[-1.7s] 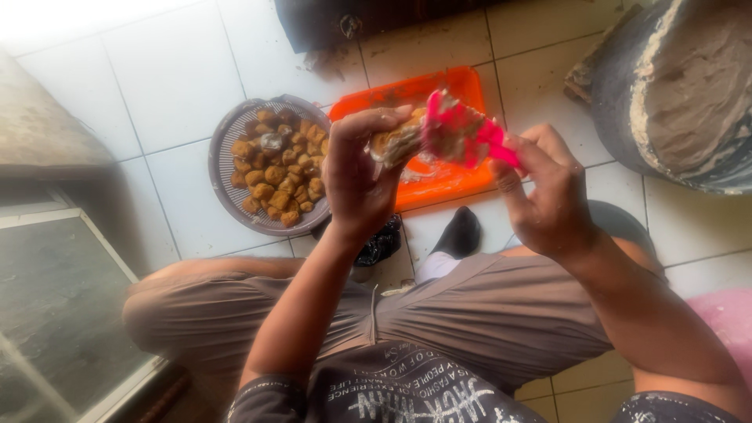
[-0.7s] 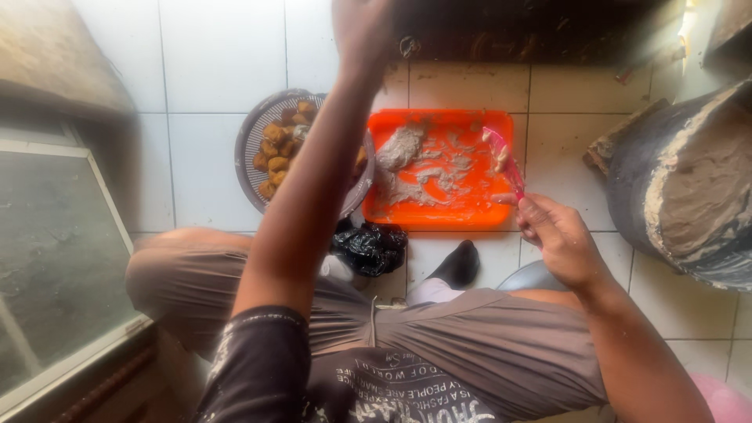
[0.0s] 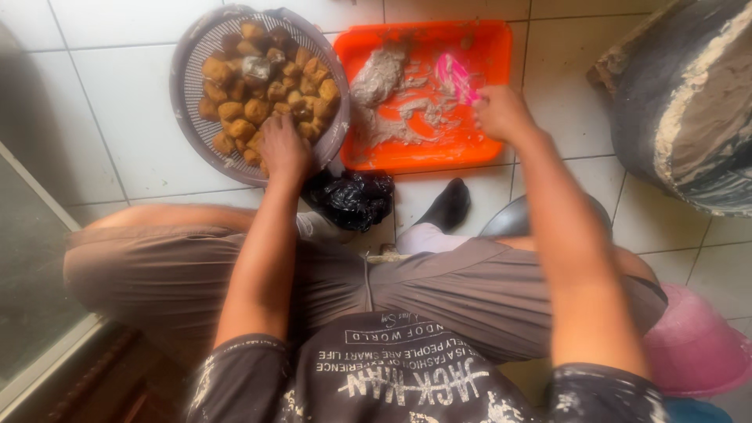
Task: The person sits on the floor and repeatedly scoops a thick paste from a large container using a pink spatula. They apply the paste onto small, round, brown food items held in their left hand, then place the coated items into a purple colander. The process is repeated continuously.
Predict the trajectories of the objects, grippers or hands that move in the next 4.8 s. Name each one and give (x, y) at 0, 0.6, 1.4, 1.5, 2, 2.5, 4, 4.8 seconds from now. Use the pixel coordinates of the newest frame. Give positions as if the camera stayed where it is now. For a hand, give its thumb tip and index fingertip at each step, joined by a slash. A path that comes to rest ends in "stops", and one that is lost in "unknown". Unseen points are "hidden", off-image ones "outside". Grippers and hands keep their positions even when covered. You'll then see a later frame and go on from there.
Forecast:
pink spatula: (459, 81) (403, 80) (447, 32) (477, 42) (577, 104) (564, 122) (535, 120) (552, 119)
fried tofu puff: hidden hidden hidden hidden (286, 72) (522, 161) (499, 120) (466, 102)
left hand: (298, 135)/(287, 109) (291, 132)/(274, 117) (271, 120)/(249, 110) (246, 114)/(218, 103) (294, 77)/(292, 80) (515, 195)/(503, 162) (489, 154)/(494, 109) (475, 129)/(473, 89)
right hand: (471, 100)/(469, 100) (399, 81)/(390, 87) (465, 33)/(447, 63) (496, 44)/(477, 75) (548, 158)/(552, 159) (509, 181)/(527, 158) (552, 158)/(520, 159) (561, 146)/(583, 139)

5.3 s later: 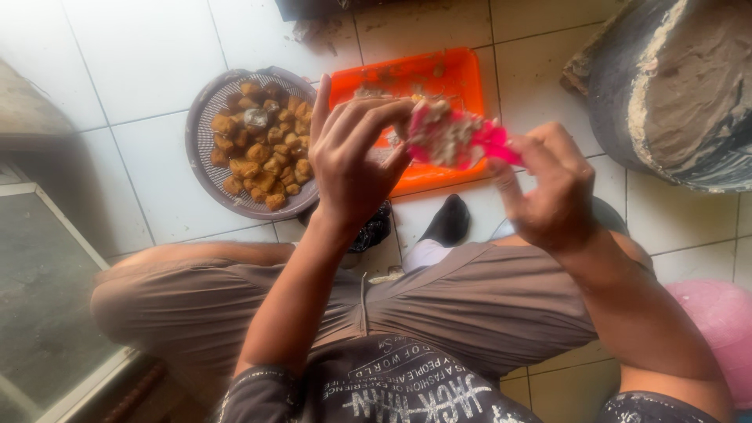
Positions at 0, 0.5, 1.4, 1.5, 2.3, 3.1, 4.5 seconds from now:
pink spatula: (464, 139) (444, 160) (485, 115) (483, 115) (399, 115) (398, 75) (484, 99)
fried tofu puff: (405, 127) (397, 108) hidden hidden hidden hidden hidden
left hand: (425, 129)/(408, 109) (408, 129)/(392, 100) outside (240, 4)/outside (301, 164)/(283, 148) (287, 155)/(283, 148) (434, 161)/(442, 177)
right hand: (487, 160)/(504, 148) (468, 169)/(450, 208) (514, 130)/(488, 174) (511, 131)/(484, 172) (404, 125)/(400, 134) (408, 77)/(405, 90) (475, 157)/(471, 147)

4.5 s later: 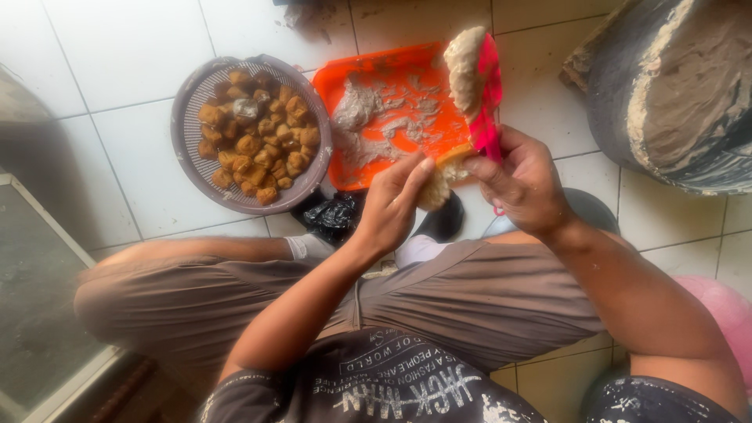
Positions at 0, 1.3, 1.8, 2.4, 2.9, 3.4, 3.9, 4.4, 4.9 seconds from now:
pink spatula: (483, 100) (498, 114) (520, 91) (474, 111) (474, 121) (476, 95) (486, 94) (414, 107) (365, 99)
fried tofu puff: (444, 174) (427, 105) (400, 70) (428, 100) (426, 72) (335, 81) hidden hidden hidden
left hand: (430, 163)/(438, 178) (422, 130)/(414, 83) (406, 78)/(387, 55) (438, 114)/(424, 89) (445, 87)/(426, 50) (348, 65)/(343, 68) (276, 45)/(265, 34) (301, 161)/(276, 136) (285, 154)/(265, 138)
right hand: (472, 160)/(468, 148) (512, 134)/(532, 116) (533, 121)/(549, 112) (504, 152)/(492, 160) (499, 159)/(488, 159) (507, 135)/(494, 134) (505, 123)/(482, 139) (430, 117)/(429, 125) (369, 107)/(360, 111)

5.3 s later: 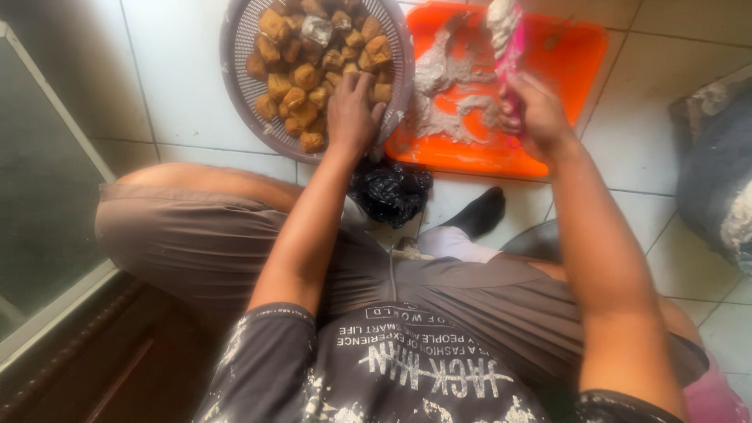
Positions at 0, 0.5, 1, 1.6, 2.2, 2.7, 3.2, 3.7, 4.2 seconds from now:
pink spatula: (508, 53) (622, 142) (656, 157) (669, 174) (728, 166) (741, 170) (689, 175) (672, 161) (598, 149)
fried tofu puff: hidden (533, 167) (583, 215) (594, 118) (696, 146) (699, 133) (657, 144) (655, 152) (638, 95)
left hand: (382, 106)/(374, 80) (523, 170)/(513, 159) (570, 211)/(576, 193) (606, 124)/(592, 112) (668, 191)/(706, 83) (691, 175)/(706, 114) (675, 155)/(705, 124) (661, 172)/(677, 122) (635, 125)/(633, 73)
right hand: (511, 79)/(507, 92) (569, 206)/(575, 201) (595, 222)/(596, 215) (666, 223)/(609, 215) (723, 213)/(722, 200) (747, 215)/outside (706, 220)/(729, 203) (679, 211)/(660, 197) (623, 190)/(577, 191)

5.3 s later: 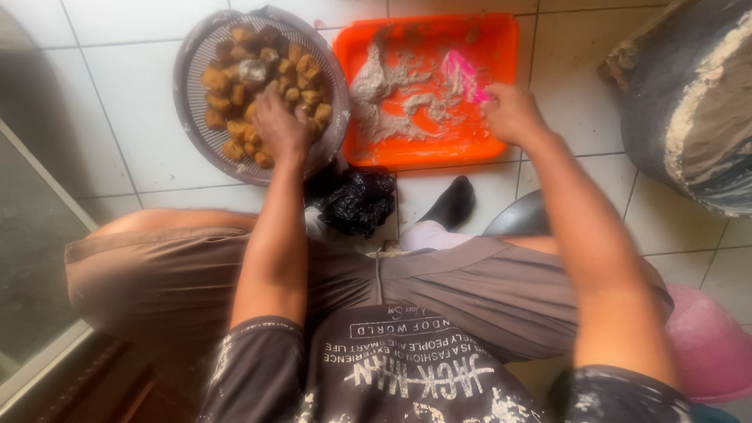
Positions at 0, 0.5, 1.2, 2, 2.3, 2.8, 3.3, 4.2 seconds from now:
pink spatula: (466, 79) (392, 98) (488, 59) (540, 93) (619, 76) (622, 80) (571, 84) (608, 92)
fried tofu puff: hidden hidden hidden (456, 75) (555, 121) (536, 110) (543, 57) (539, 70)
left hand: (300, 107)/(275, 77) (299, 115)/(280, 87) (315, 97)/(305, 77) (452, 73)/(451, 65) (545, 132)/(543, 121) (537, 106)/(535, 106) (522, 85)/(515, 24) (513, 87)/(528, 39)
right hand: (480, 101)/(480, 92) (392, 105)/(387, 109) (508, 78)/(495, 105) (510, 149)/(519, 139) (565, 135)/(569, 114) (574, 133)/(576, 127) (588, 123)/(568, 124) (617, 131)/(626, 128)

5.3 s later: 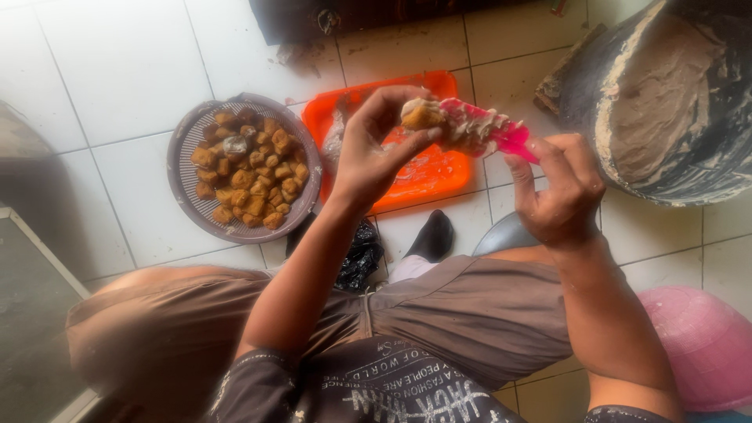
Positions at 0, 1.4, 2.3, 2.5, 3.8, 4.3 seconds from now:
pink spatula: (490, 132) (450, 150) (484, 113) (488, 112) (519, 127) (539, 116)
fried tofu puff: hidden hidden hidden hidden (477, 172) (496, 174)
left hand: (435, 137)/(428, 98) (427, 131)/(402, 74) outside outside (469, 153)/(478, 169) (474, 172)/(485, 166)
right hand: (508, 152)/(527, 143) (473, 173)/(466, 174) (503, 145)/(482, 156) (509, 136)/(483, 151) (473, 193)/(492, 165) (518, 164)/(504, 164)

